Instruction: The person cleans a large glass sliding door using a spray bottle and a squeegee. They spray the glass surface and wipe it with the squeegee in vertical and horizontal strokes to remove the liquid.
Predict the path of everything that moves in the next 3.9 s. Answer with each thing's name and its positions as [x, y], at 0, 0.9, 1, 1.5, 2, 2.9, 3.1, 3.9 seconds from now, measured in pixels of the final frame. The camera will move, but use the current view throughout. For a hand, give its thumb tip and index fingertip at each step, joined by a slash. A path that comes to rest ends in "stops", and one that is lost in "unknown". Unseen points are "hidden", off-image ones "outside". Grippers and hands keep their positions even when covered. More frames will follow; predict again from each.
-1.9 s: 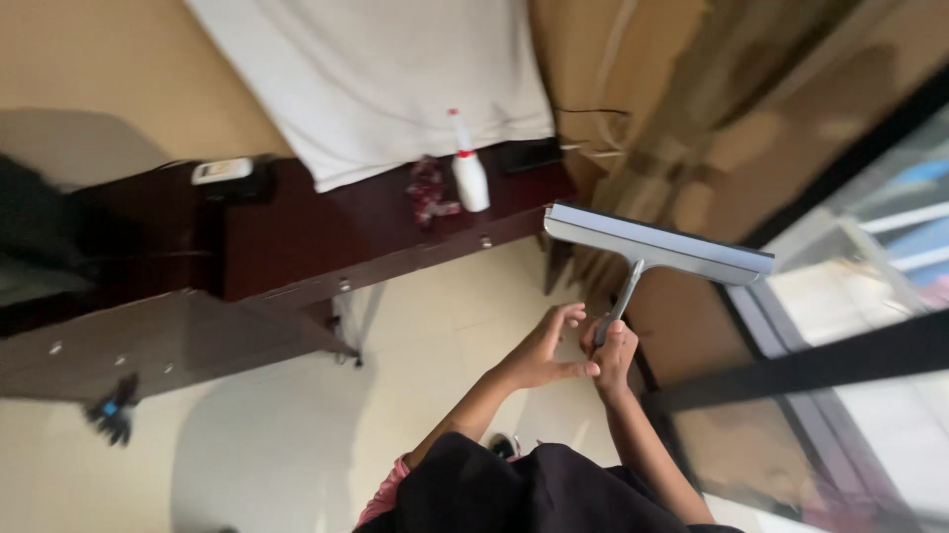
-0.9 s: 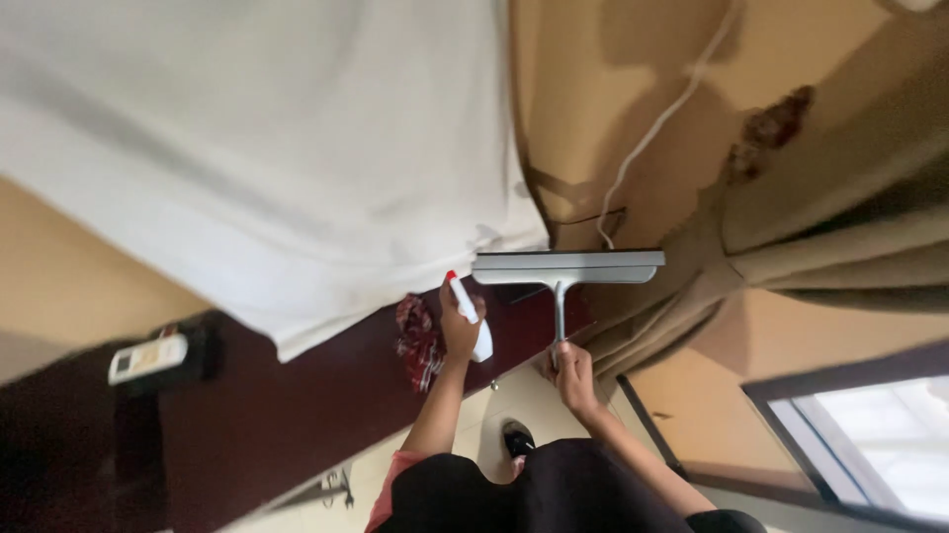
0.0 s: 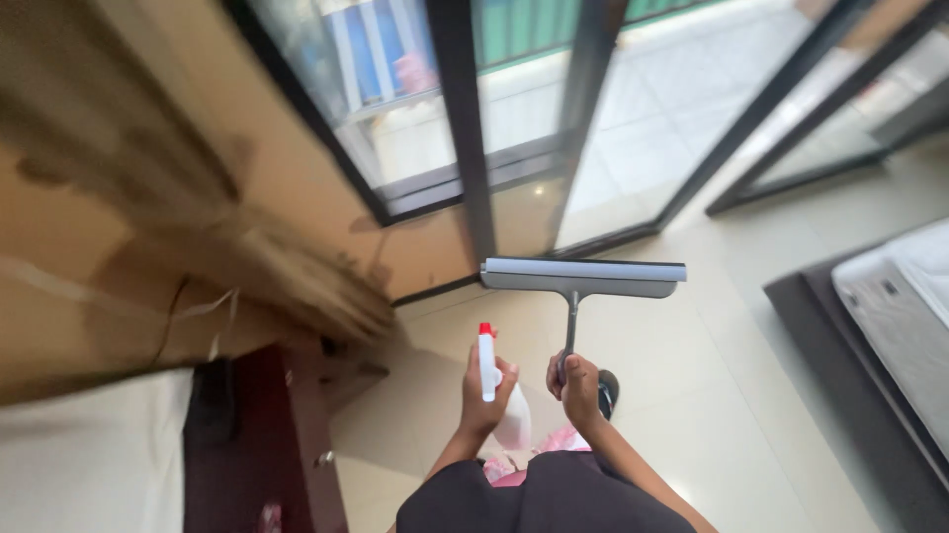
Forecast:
grey squeegee: [578, 286] [861, 150] [896, 121] outside outside outside outside outside
white spray bottle with red nozzle: [498, 389] [756, 199] [763, 172] [855, 78] [918, 30] outside outside outside
left hand: [517, 368]/[493, 330] [752, 199]/[732, 172] [764, 178]/[743, 147] [852, 97]/[843, 64] [908, 48]/[892, 19] outside outside outside
right hand: [576, 352]/[552, 386] [841, 212]/[805, 235] [866, 186]/[836, 203] outside outside outside outside outside

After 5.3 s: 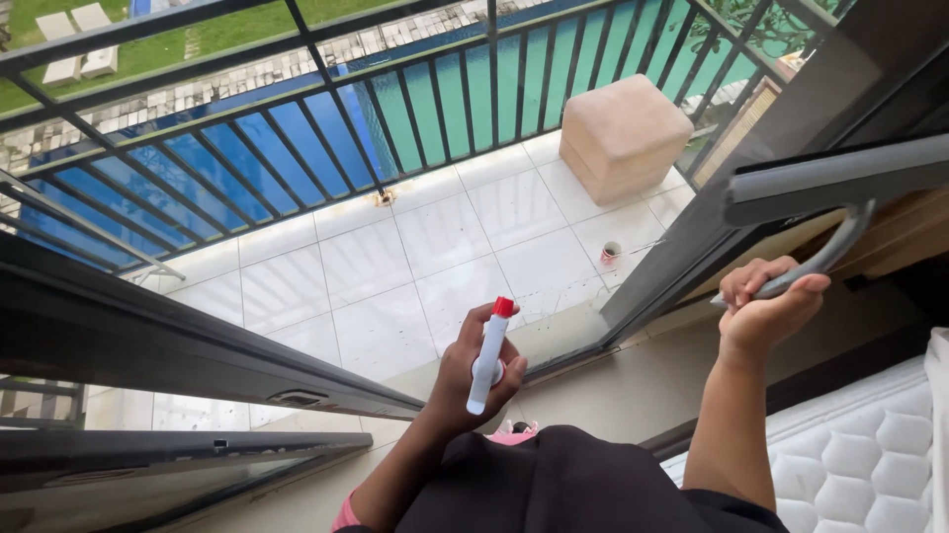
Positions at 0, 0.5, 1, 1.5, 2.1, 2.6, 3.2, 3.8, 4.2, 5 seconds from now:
grey squeegee: [857, 192] [794, 149] [640, 259] [786, 161] [716, 208] [656, 271] [699, 263] [748, 206] [835, 70] [649, 274]
white spray bottle with red nozzle: [489, 367] [485, 389] [482, 392] [545, 365] [619, 346] [665, 317] [654, 339] [520, 358] [476, 370] [538, 337]
left hand: [523, 363]/[510, 310] [516, 391]/[517, 337] [506, 396]/[518, 348] [571, 364]/[575, 314] [650, 338]/[644, 292] [698, 306]/[681, 262] [685, 326]/[673, 288] [547, 354]/[549, 302] [504, 369]/[517, 321] [568, 332]/[575, 285]
right hand: [824, 283]/[757, 294] [761, 267]/[702, 288] [634, 327]/[608, 343] [775, 259]/[728, 283] [724, 268]/[695, 291] [684, 323]/[681, 349] [730, 316]/[710, 333] [735, 281]/[698, 300] [818, 195]/[737, 231] [668, 332]/[645, 361]

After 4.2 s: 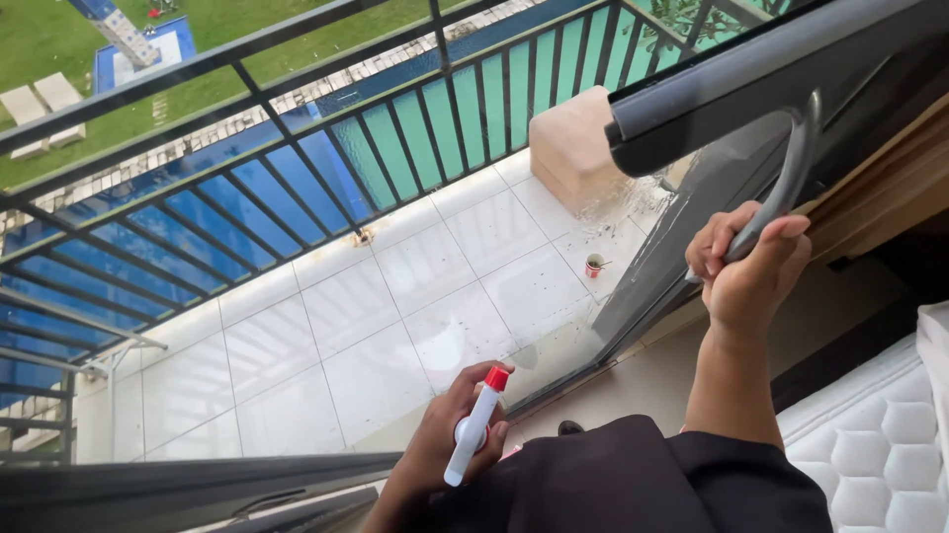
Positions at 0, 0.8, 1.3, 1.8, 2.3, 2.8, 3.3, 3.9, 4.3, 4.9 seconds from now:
grey squeegee: [798, 92] [640, 292] [807, 82] [654, 284] [841, 62] outside [687, 234] [641, 123] [583, 275] [565, 187]
white spray bottle with red nozzle: [473, 432] [532, 392] [616, 396] [628, 386] [675, 376] [682, 378] [677, 383] [578, 468] [440, 514] outside
left hand: [502, 427]/[509, 374] [563, 381]/[563, 331] [644, 380]/[634, 331] [651, 371]/[635, 323] [699, 356]/[678, 306] [702, 359]/[679, 310] [694, 363]/[677, 313] [601, 442]/[575, 392] [466, 487]/[448, 433] [390, 518]/[383, 457]
right hand: [800, 224]/[723, 257] [667, 351]/[649, 381] [844, 212]/[778, 237] [687, 334]/[678, 361] [843, 194]/[799, 207] outside/[909, 96] [717, 300]/[699, 318] [675, 264]/[643, 283] [591, 341]/[578, 350] [572, 334]/[553, 344]

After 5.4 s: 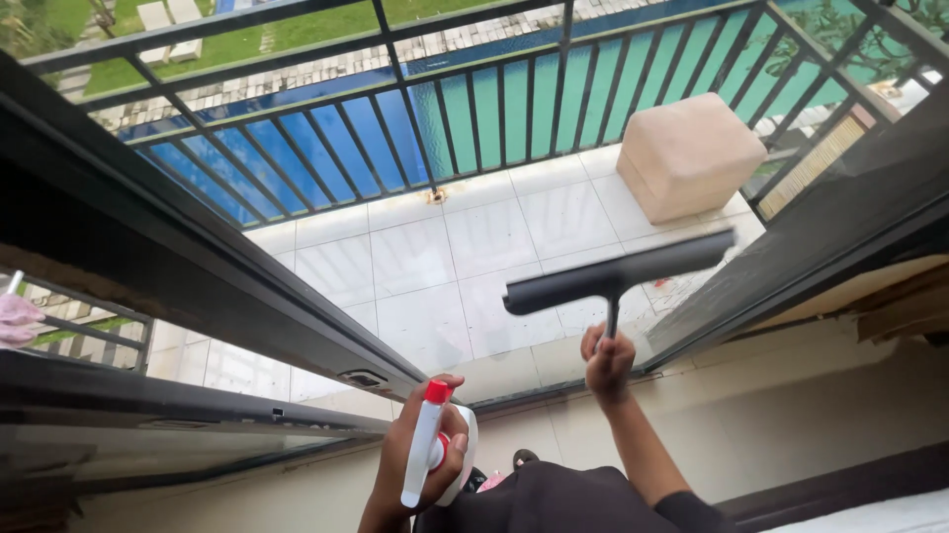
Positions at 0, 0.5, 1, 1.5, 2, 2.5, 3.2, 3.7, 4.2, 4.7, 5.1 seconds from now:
grey squeegee: [615, 281] [637, 227] [480, 208] [514, 319] [574, 300] [585, 284] [658, 224] [613, 325] [768, 186] [688, 311] [709, 312]
white spray bottle with red nozzle: [433, 446] [439, 484] [361, 526] outside [268, 532] [327, 496] [471, 429] [521, 406] [551, 410] [542, 412] [568, 420]
left hand: [464, 436]/[462, 384] [470, 466]/[463, 413] [393, 506]/[390, 450] [285, 530]/[292, 469] [303, 529]/[320, 469] [360, 492]/[374, 437] [501, 425]/[508, 377] [552, 402]/[554, 354] [580, 408]/[586, 361] [565, 411]/[577, 361] [597, 417]/[602, 370]
right hand: [610, 344]/[593, 354] [635, 337]/[614, 344] [478, 336]/[473, 346] [506, 379]/[503, 394] [566, 374]/[551, 394] [580, 346]/[564, 365] [667, 303]/[651, 320] [627, 371]/[629, 391] [772, 259]/[733, 288] [693, 351]/[675, 379] [725, 358]/[710, 387]

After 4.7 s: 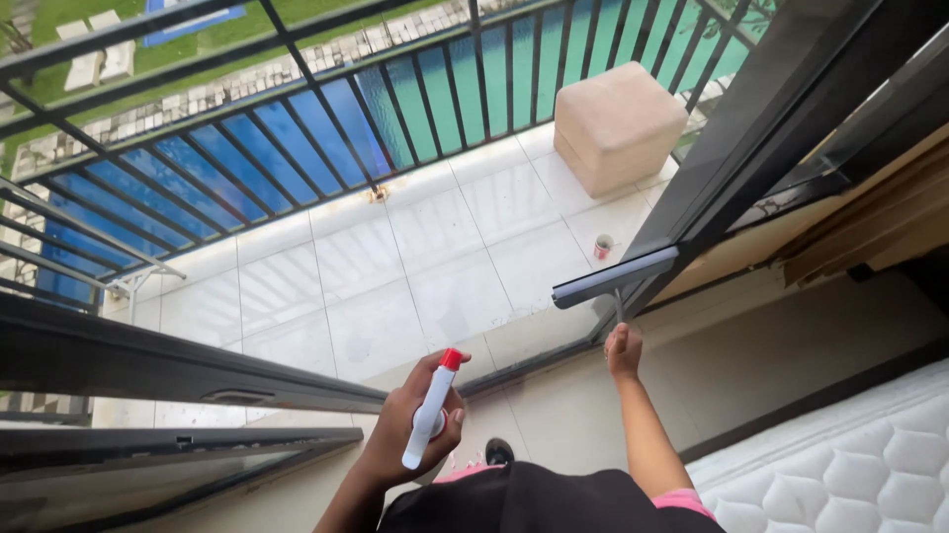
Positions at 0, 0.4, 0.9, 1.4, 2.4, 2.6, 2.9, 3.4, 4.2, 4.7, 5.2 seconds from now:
grey squeegee: [617, 283] [636, 281] [612, 263] [617, 257] [567, 296] [573, 296] [623, 327] [616, 323] [530, 147] [553, 263] [553, 275]
white spray bottle with red nozzle: [433, 417] [457, 423] [407, 449] [392, 454] [415, 425] [444, 408] [459, 406] [439, 420] [363, 469] [422, 438] [445, 435]
left hand: [458, 412]/[466, 360] [486, 416]/[490, 367] [433, 439]/[430, 386] [418, 444]/[414, 389] [441, 420]/[440, 366] [467, 407]/[470, 352] [482, 407]/[476, 365] [461, 418]/[457, 381] [391, 461]/[388, 408] [449, 432]/[446, 382] [473, 429]/[470, 380]
right hand: [624, 321]/[612, 350] [654, 325]/[645, 354] [617, 309]/[603, 329] [628, 315]/[611, 336] [578, 344]/[578, 368] [593, 346]/[593, 368] [635, 383]/[629, 413] [628, 384]/[623, 408] [527, 246]/[518, 277] [562, 316]/[555, 340] [566, 322]/[563, 348]

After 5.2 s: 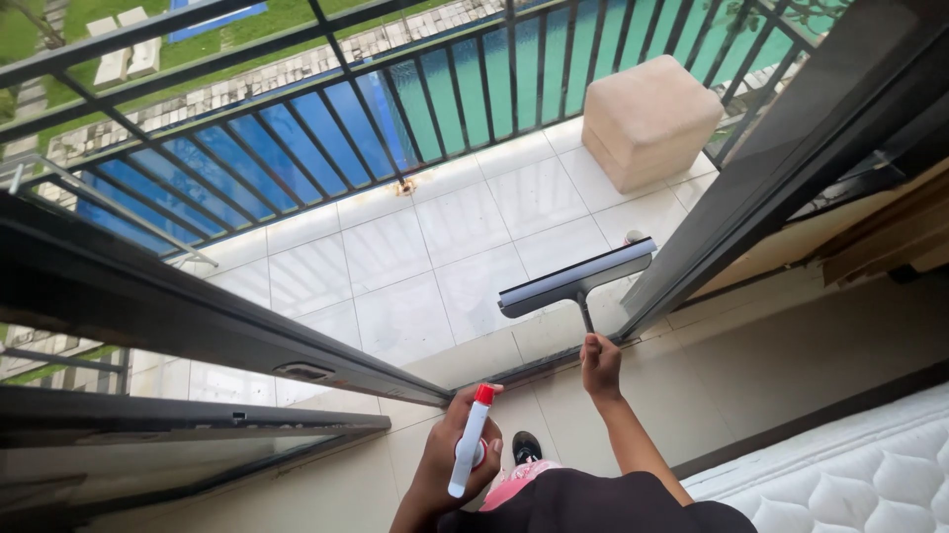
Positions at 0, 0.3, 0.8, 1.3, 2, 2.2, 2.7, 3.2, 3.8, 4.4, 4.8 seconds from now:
grey squeegee: [578, 286] [596, 289] [587, 296] [585, 301] [468, 125] [488, 145] [507, 233] [520, 329] [528, 329] [529, 334] [538, 334]
white spray bottle with red nozzle: [472, 447] [443, 437] [415, 438] [377, 463] [361, 482] [356, 479] [344, 459] [351, 442] [338, 448] [338, 451] [339, 468]
left hand: [500, 443]/[498, 391] [471, 430]/[461, 375] [440, 432]/[433, 391] [403, 455]/[394, 415] [387, 480]/[390, 425] [381, 477]/[387, 424] [370, 461]/[384, 409] [374, 451]/[394, 401] [366, 448]/[377, 395] [364, 449]/[370, 394] [366, 464]/[368, 416]
right hand: [590, 335]/[585, 361] [611, 349]/[598, 368] [601, 355]/[595, 379] [585, 358]/[577, 380] [463, 277]/[457, 284] [478, 271]/[480, 295] [502, 316]/[496, 332] [527, 380]/[527, 402] [535, 378]/[532, 401] [538, 386]/[537, 410] [543, 390]/[537, 413]

